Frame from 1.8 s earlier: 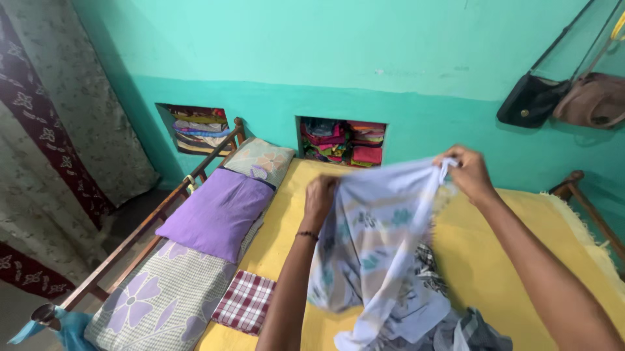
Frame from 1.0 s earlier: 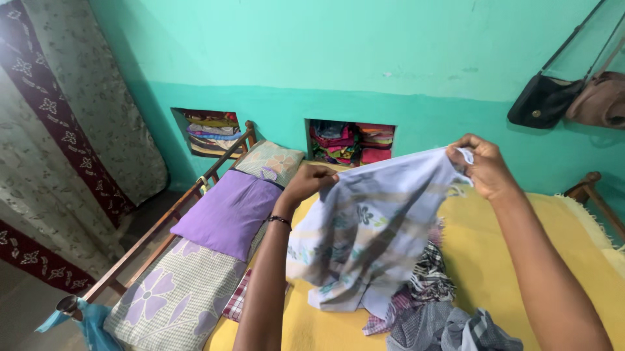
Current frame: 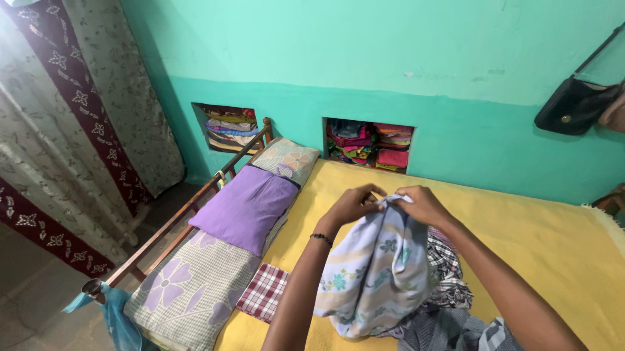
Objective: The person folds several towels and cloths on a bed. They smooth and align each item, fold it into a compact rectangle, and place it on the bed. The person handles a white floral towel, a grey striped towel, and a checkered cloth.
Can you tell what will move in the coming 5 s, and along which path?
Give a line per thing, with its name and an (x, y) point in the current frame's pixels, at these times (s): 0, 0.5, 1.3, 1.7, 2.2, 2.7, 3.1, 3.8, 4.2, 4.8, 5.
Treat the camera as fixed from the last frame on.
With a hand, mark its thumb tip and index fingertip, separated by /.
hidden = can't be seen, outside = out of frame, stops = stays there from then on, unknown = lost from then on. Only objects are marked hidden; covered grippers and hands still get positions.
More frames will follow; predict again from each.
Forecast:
white floral towel with fringe: (376, 265) (396, 256) (385, 233) (383, 216) (391, 249) (393, 259) (394, 273) (387, 281) (389, 282) (384, 282) (379, 273)
left hand: (381, 209)/(381, 197) (365, 249)/(362, 235) (281, 171)/(284, 171) (262, 140)/(267, 129) (285, 209)/(275, 214) (366, 220)/(367, 223) (388, 224)/(387, 224) (385, 229)/(377, 221) (382, 229)/(379, 222) (375, 227)/(379, 220) (358, 235)/(357, 227)
right hand: (393, 202)/(394, 199) (422, 177)/(430, 174) (454, 171)/(461, 170) (475, 143)/(479, 144) (463, 170)/(461, 172) (422, 200)/(416, 190) (403, 214)/(402, 195) (400, 225)/(393, 210) (398, 228)/(391, 213) (391, 227)/(387, 215) (394, 214)/(390, 203)

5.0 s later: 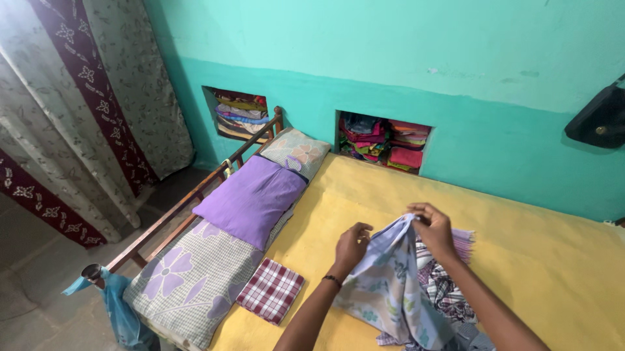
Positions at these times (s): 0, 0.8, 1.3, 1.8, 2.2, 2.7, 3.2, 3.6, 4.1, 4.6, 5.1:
white floral towel with fringe: (391, 281) (406, 267) (410, 255) (387, 210) (393, 214) (388, 240) (389, 262) (391, 268) (401, 272) (394, 272) (386, 283)
left hand: (371, 238)/(371, 229) (363, 246)/(362, 235) (345, 204)/(339, 206) (333, 120)/(336, 115) (333, 127)/(330, 128) (322, 152)/(323, 156) (307, 193)/(307, 191) (374, 229)/(366, 197) (365, 231)/(392, 227) (369, 226)/(386, 192) (392, 208)/(384, 191)
right hand: (413, 220)/(409, 208) (449, 199)/(449, 186) (500, 197)/(499, 184) (500, 167)/(498, 161) (519, 157)/(519, 147) (493, 185)/(497, 165) (459, 194)/(461, 171) (435, 198)/(433, 174) (464, 185)/(466, 168) (466, 215)/(472, 194) (408, 233)/(419, 216)

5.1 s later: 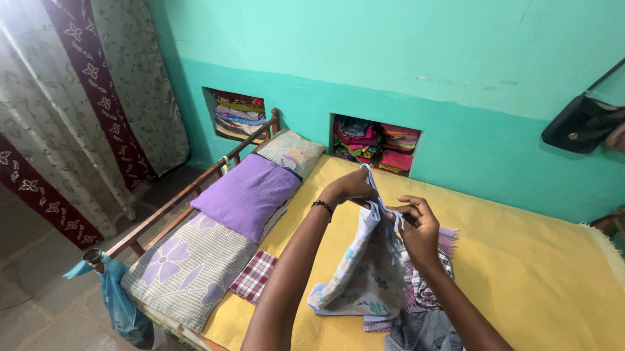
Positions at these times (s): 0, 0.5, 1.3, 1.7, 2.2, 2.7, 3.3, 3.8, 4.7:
white floral towel with fringe: (369, 261) (358, 263) (353, 250) (375, 232) (373, 229) (352, 242) (377, 225) (387, 226) (407, 227)
left hand: (377, 195)/(370, 181) (373, 185)/(375, 178) (358, 191)/(378, 180) (355, 163)/(345, 157) (367, 146)/(368, 133) (369, 171)/(371, 147) (361, 230)/(343, 212) (371, 230)/(358, 227) (379, 232)/(369, 224)
right hand: (390, 215)/(399, 201) (376, 216)/(390, 199) (390, 189)/(391, 185) (407, 159)/(417, 157) (423, 153)/(438, 155) (373, 176)/(384, 164) (377, 156)/(383, 144) (395, 154)/(401, 141) (436, 156)/(434, 151)

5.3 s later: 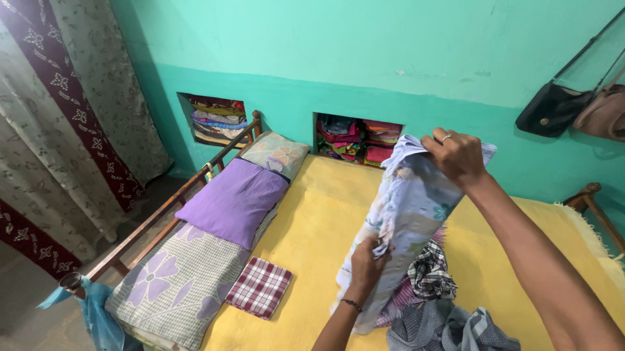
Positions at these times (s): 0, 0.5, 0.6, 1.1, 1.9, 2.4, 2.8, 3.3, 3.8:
white floral towel with fringe: (402, 226) (403, 233) (404, 226) (378, 226) (348, 260) (369, 285) (362, 288) (356, 285) (377, 279)
left hand: (392, 249)/(375, 235) (383, 232)/(381, 218) (381, 231)/(375, 223) (336, 221)/(335, 223) (329, 237)/(325, 241) (372, 263)/(367, 265) (383, 265)/(378, 267) (376, 265)/(375, 258) (302, 282)/(290, 276)
right hand: (432, 144)/(429, 144) (437, 152)/(433, 150) (433, 146)/(436, 140) (421, 176)/(418, 173) (407, 227)/(406, 235) (444, 263)/(446, 267) (395, 287)/(396, 274) (396, 272)/(401, 259) (346, 289)/(347, 273)

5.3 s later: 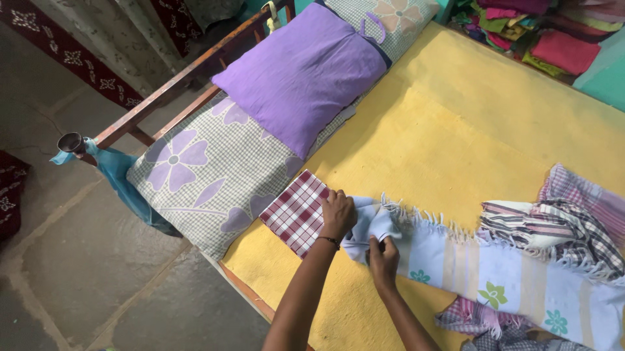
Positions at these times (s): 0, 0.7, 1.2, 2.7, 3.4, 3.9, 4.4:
left hand: (353, 209)/(348, 204) (359, 201)/(350, 206) (373, 211)/(364, 208) (365, 211)/(369, 208) (366, 215)/(369, 213) (363, 210)/(366, 211) (367, 217)/(368, 213)
right hand: (373, 237)/(374, 244) (364, 230)/(363, 233) (374, 230)/(372, 229) (375, 232)/(371, 221) (368, 240)/(370, 235) (373, 242)/(365, 235) (381, 231)/(378, 222)

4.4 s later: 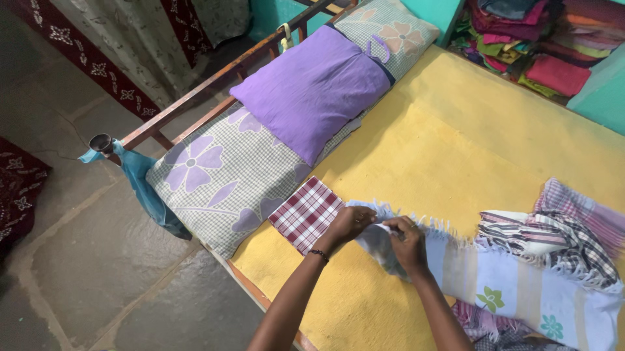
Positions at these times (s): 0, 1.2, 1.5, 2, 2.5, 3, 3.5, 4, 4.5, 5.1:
white floral towel with fringe: (471, 274) (472, 275) (475, 276) (498, 274) (482, 274) (468, 278) (459, 278) (460, 272) (447, 271) (462, 270)
left hand: (374, 219)/(376, 217) (387, 223)/(390, 210) (380, 223)/(381, 206) (368, 229)/(355, 219) (342, 201)/(344, 200) (336, 197)/(339, 193) (343, 245)/(341, 248) (345, 249)/(332, 237) (330, 225)/(322, 227) (332, 216)/(322, 218)
right hand: (388, 233)/(385, 224) (401, 232)/(396, 220) (402, 239)/(394, 226) (443, 242)/(446, 234) (426, 284)/(427, 279) (363, 271)/(358, 264) (355, 227)/(360, 218) (343, 218)/(348, 207) (340, 206)/(340, 198) (422, 239)/(426, 238)

